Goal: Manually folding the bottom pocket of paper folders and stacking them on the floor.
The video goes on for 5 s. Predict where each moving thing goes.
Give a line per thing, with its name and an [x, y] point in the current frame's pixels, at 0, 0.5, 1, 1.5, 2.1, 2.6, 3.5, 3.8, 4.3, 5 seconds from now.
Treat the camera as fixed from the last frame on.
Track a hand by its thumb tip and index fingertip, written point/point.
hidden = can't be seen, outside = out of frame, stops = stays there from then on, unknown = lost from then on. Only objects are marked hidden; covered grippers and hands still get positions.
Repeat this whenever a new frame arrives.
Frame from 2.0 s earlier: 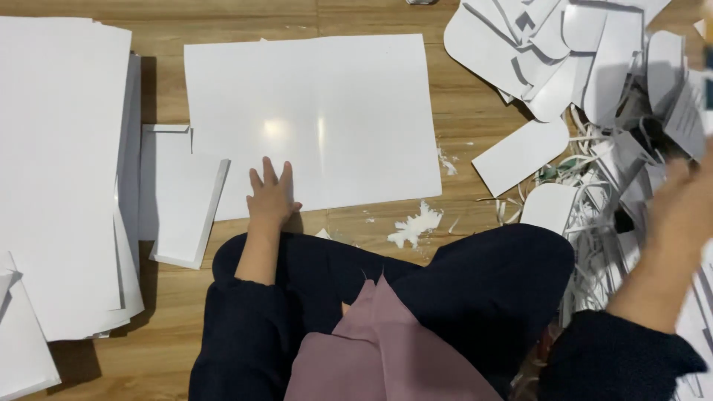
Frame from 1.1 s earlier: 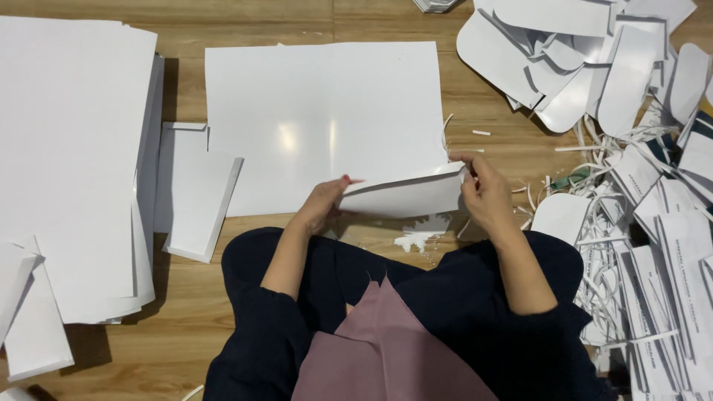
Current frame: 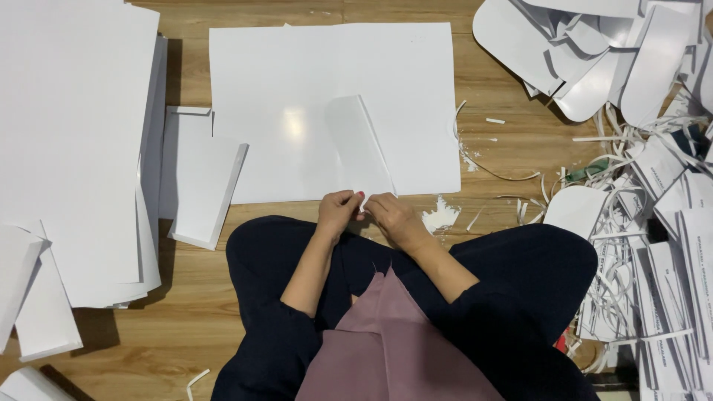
white paper pocket piece: [361, 147] [363, 150] [365, 152] [368, 152] [363, 140] [360, 136] [421, 126] [422, 126] [379, 121] [348, 153]
thin white tape backing strip: [477, 165] [477, 165] [477, 165] [477, 165] [477, 165] [477, 165] [477, 165] [477, 165] [531, 148] hidden
thin white tape backing strip: hidden hidden hidden hidden hidden [376, 114] [456, 110] [457, 108] [418, 151] [393, 164]
left hand: [362, 194]/[363, 204] [363, 199]/[365, 208] [363, 203]/[366, 214] [365, 203]/[367, 213] [360, 190]/[355, 206] [369, 184]/[373, 186] [392, 151]/[380, 149] [397, 144]/[385, 145] [357, 153]/[353, 157] [332, 189]/[330, 191]
right hand: [365, 209]/[368, 208] [367, 210]/[369, 208] [367, 215]/[367, 211] [367, 219]/[371, 216] [664, 203]/[645, 193] [425, 177]/[425, 173] [475, 156]/[489, 159] [442, 130]/[461, 136] [568, 117]/[572, 123] [407, 186]/[413, 180]

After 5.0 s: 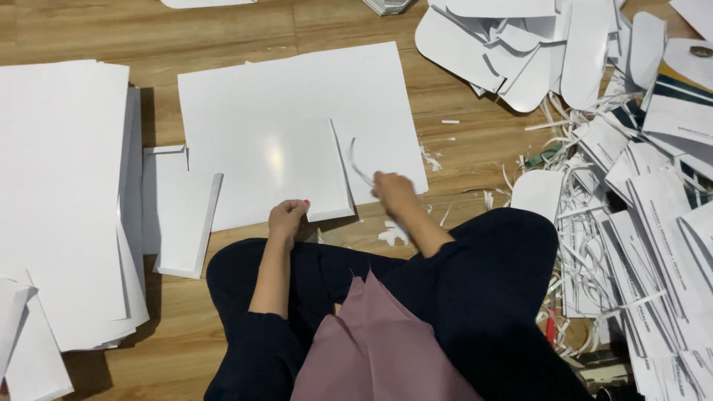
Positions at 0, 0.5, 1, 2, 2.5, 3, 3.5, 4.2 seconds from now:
white paper pocket piece: [319, 169] [335, 159] [360, 154] [369, 182] [370, 183] [370, 183] [370, 182] [379, 176]
left hand: [306, 205]/[306, 207] [331, 190]/[328, 193] [313, 177]/[301, 180] [323, 208]/[315, 205] [324, 209]/[317, 207] [325, 209]/[319, 205] [326, 208]/[320, 202] [389, 189]/[386, 165]
right hand: [377, 193]/[382, 186] [522, 166]/[541, 138] [418, 165]/[418, 161] [417, 188]/[421, 185] [419, 187]/[422, 186] [420, 189]/[424, 188] [421, 189]/[423, 187] [420, 187]/[433, 179]

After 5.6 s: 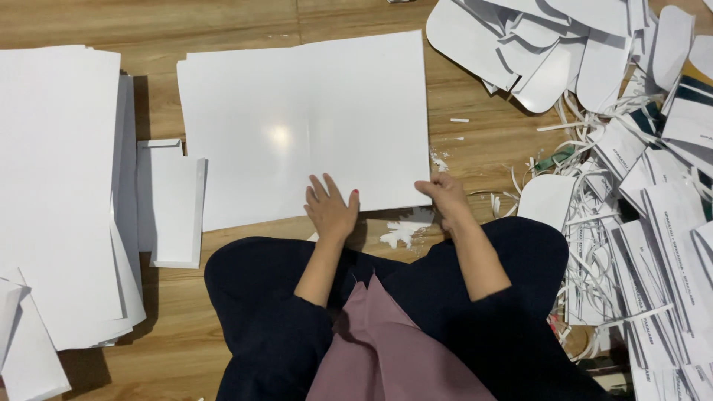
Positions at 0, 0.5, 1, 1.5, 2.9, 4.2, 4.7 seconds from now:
printed paper folder: [309, 130] [354, 104] [346, 113] [335, 104] hidden hidden hidden
white paper pocket piece: [177, 212] [177, 212] [177, 212] [177, 212] [177, 212] [334, 169] [337, 171]
left hand: [357, 192]/[327, 176] [309, 148]/[319, 154] [310, 166]/[294, 159] [307, 163]/[297, 166] [263, 195]/[261, 174] [319, 206]/[320, 209] [325, 210]/[325, 212]
right hand: [415, 185]/[423, 183] [302, 196]/[316, 166] [368, 129]/[391, 95] [344, 54]/[364, 19] [402, 180]/[414, 149] [334, 226]/[336, 222] [336, 229]/[341, 231]

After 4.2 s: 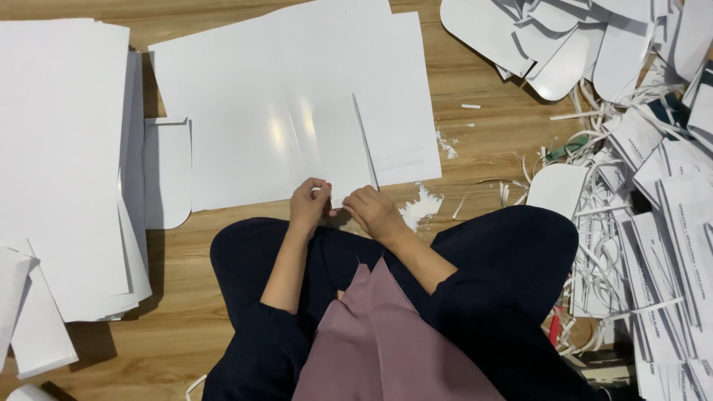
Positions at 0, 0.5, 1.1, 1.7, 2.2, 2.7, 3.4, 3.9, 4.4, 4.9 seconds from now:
white paper pocket piece: [344, 149] [347, 152] [344, 147] [344, 149] [346, 151] [358, 140] [411, 161] [398, 170] [395, 179] [394, 179]
left hand: [329, 186]/[330, 189] [334, 190]/[334, 193] [343, 195]/[336, 190] [342, 197]/[335, 192] [336, 192]/[329, 188] [345, 188]/[339, 179] [368, 202]/[367, 199] [347, 197]/[350, 196] [352, 200]/[354, 200] [353, 201]/[354, 200]
right hand: [344, 205]/[346, 202] [346, 208]/[350, 211] [348, 204]/[351, 202] [349, 209]/[351, 208] [404, 166]/[405, 169] [448, 179]/[444, 168] [381, 189]/[382, 198] [374, 203]/[380, 211] [359, 207]/[361, 207] [356, 209]/[359, 207]

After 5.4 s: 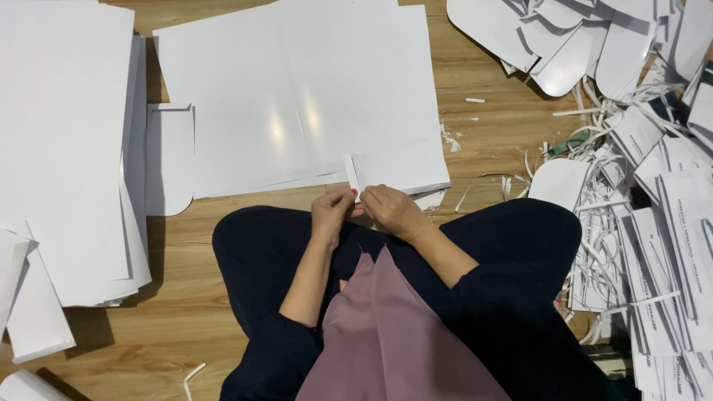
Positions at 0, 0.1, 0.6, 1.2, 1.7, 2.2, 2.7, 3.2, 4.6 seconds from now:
white paper pocket piece: [396, 168] [396, 169] [395, 158] [407, 145] [357, 126] [368, 126] [370, 131] [369, 134] [375, 129]
left hand: [356, 191]/[357, 190] [357, 189]/[357, 189] [347, 189]/[349, 190] [377, 193]/[373, 197] [315, 147]/[300, 140] [326, 155]/[316, 155] [327, 161]/[317, 163] [328, 162]/[317, 165] [331, 157]/[315, 119]
right hand: [362, 200]/[365, 199] [363, 200]/[365, 198] [448, 148]/[453, 150] [388, 190]/[396, 185] [419, 132]/[421, 119] [421, 130]/[429, 115] [425, 136]/[427, 131] stops

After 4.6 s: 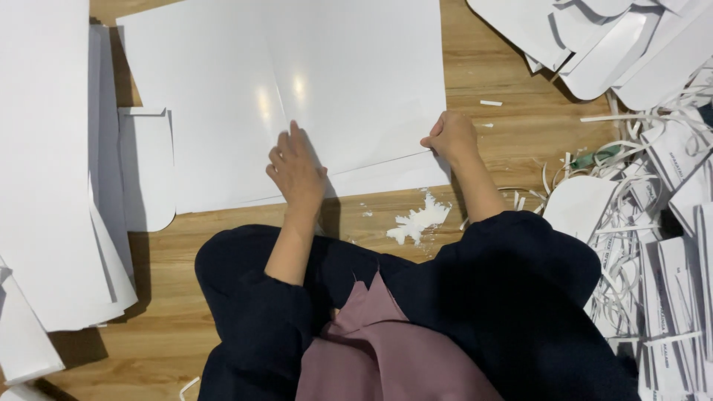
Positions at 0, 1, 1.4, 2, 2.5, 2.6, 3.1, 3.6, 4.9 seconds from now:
white paper pocket piece: [373, 139] [364, 162] hidden hidden hidden hidden hidden hidden hidden
printed paper folder: [276, 87] [278, 94] [409, 73] [338, 78] [337, 79] [341, 74] [468, 41] hidden hidden
white paper pocket piece: [147, 168] [147, 168] [147, 168] [147, 168] [147, 168] [147, 168] [147, 168] [148, 167] [183, 170]
left hand: [324, 172]/[304, 132] [339, 171]/[313, 143] [367, 151]/[386, 137] [295, 148]/[275, 141] [292, 144]/[276, 144] [295, 145]/[276, 138] [226, 153]/[183, 140] [160, 188]/[142, 187] [143, 98]/[136, 109]
right hand: [426, 142]/[433, 137] [392, 165]/[415, 161] [379, 183]/[394, 159] [358, 122]/[378, 84] [362, 9]/outside [377, 53]/[416, 33] [544, 115]/[592, 121] [663, 204]/outside [371, 210]/[365, 198]

